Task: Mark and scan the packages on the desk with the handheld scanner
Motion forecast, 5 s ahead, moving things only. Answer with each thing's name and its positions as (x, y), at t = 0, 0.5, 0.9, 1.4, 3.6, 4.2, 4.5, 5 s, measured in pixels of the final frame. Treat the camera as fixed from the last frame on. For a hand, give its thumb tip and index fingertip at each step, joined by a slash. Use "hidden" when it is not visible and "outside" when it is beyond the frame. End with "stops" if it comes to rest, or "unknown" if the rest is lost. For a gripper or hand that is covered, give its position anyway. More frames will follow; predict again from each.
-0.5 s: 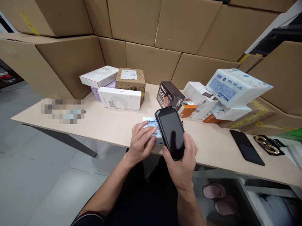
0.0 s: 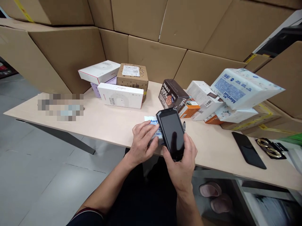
black handheld scanner: (171, 134) (171, 134) (171, 134) (172, 134) (208, 143) stops
white and blue Manhua tissue pack: (157, 129) (157, 129) (158, 129) (158, 128) (186, 84) (189, 82) stops
long flat white box: (121, 97) (121, 97) (121, 97) (121, 97) (121, 97) (121, 96) (120, 97) (152, 130)
left hand: (156, 138)/(161, 126) (156, 138)/(161, 127) (156, 138)/(161, 126) (156, 138)/(161, 126) (143, 129)/(142, 119) (129, 104)/(130, 89) (125, 104)/(129, 95) (151, 141)/(153, 135)
right hand: (164, 147)/(185, 132) (165, 147)/(185, 132) (164, 147)/(186, 132) (165, 147)/(186, 132) (184, 90)/(205, 76) (182, 116)/(187, 106) (173, 121)/(171, 118) (172, 121)/(172, 118)

